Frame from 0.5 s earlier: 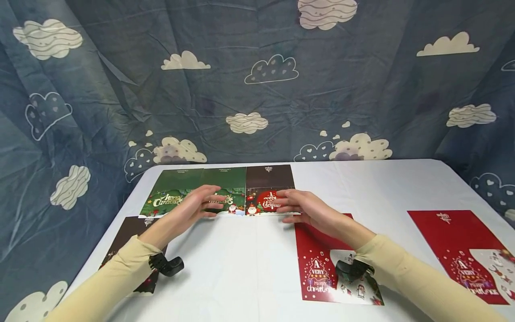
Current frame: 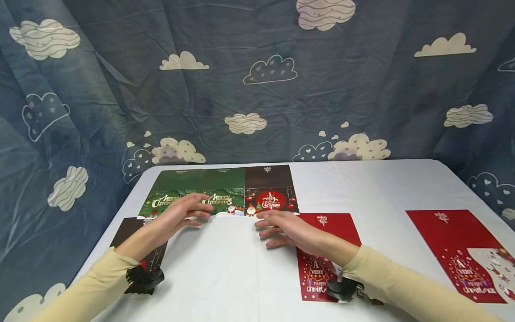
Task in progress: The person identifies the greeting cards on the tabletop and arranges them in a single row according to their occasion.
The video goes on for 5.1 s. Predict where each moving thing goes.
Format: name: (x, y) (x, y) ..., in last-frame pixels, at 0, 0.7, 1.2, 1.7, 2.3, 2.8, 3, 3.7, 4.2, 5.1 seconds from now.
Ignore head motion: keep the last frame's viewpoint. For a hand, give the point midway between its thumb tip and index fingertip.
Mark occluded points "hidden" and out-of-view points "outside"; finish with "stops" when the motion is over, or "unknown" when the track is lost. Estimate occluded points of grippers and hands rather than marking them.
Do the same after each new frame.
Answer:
dark brown Christmas card: (129, 253) (129, 253) (129, 253) (129, 253) (129, 253) (133, 254) (135, 255) (132, 260) (131, 265) (153, 249)
left hand: (214, 197) (189, 210) (171, 215) (141, 224) (112, 235) (110, 236) (110, 237) (107, 240) (102, 247) (114, 238)
right hand: (266, 216) (235, 236) (217, 242) (203, 240) (185, 241) (175, 246) (173, 245) (175, 243) (174, 246) (193, 234)

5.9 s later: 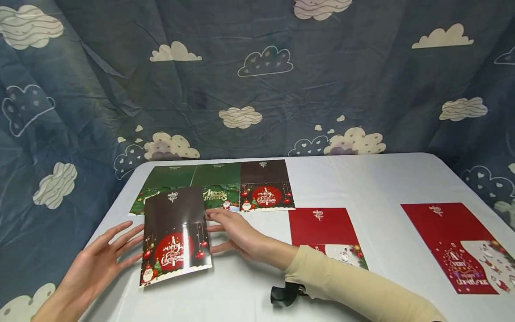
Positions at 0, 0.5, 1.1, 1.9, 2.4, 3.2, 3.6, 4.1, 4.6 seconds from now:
dark brown Christmas card: (175, 230) (191, 221) (211, 208) (234, 196) (250, 185) (280, 175) (297, 170) (315, 171) (321, 173)
left hand: (133, 224) (149, 212) (173, 199) (202, 186) (217, 175) (248, 162) (266, 158) (287, 155) (296, 159)
right hand: (216, 212) (233, 203) (252, 192) (276, 182) (292, 174) (322, 166) (337, 161) (352, 161) (357, 161)

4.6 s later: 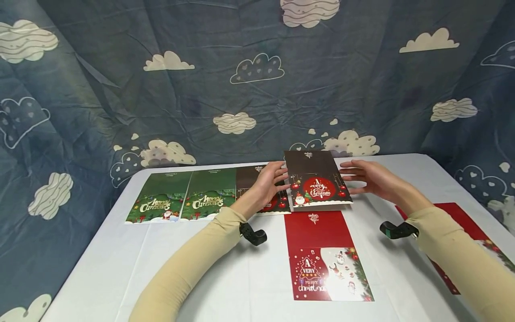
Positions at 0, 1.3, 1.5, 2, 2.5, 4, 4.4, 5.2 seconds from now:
left hand: (290, 162) (291, 165) (292, 167) (292, 169) (278, 182) (287, 238) (281, 236) (285, 239)
right hand: (350, 163) (342, 171) (342, 171) (345, 171) (357, 176) (360, 244) (363, 246) (371, 251)

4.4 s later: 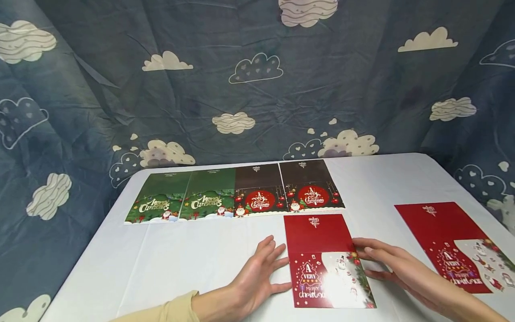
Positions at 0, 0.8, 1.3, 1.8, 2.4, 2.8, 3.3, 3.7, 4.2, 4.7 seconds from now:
red Christmas card: (323, 253) (326, 256) (328, 245) (340, 217) (348, 190) (354, 179) (360, 171) (362, 170) (362, 175) (361, 178)
left hand: (280, 236) (284, 238) (286, 225) (300, 199) (311, 175) (319, 165) (331, 160) (335, 159) (334, 161) (333, 165)
right hand: (362, 245) (370, 250) (371, 238) (383, 209) (388, 179) (394, 167) (396, 157) unknown

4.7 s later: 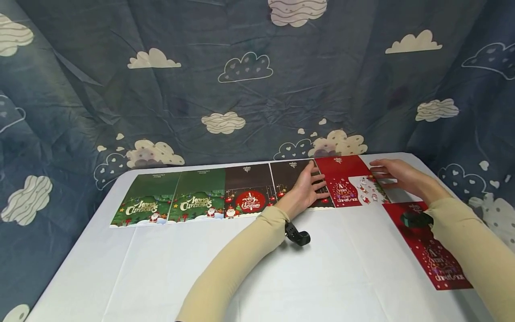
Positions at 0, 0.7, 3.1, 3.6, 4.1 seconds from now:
red Christmas card: (443, 240) (443, 240) (447, 243) (453, 235) (438, 214)
left hand: (323, 165) (323, 166) (418, 238) (423, 226) (403, 205)

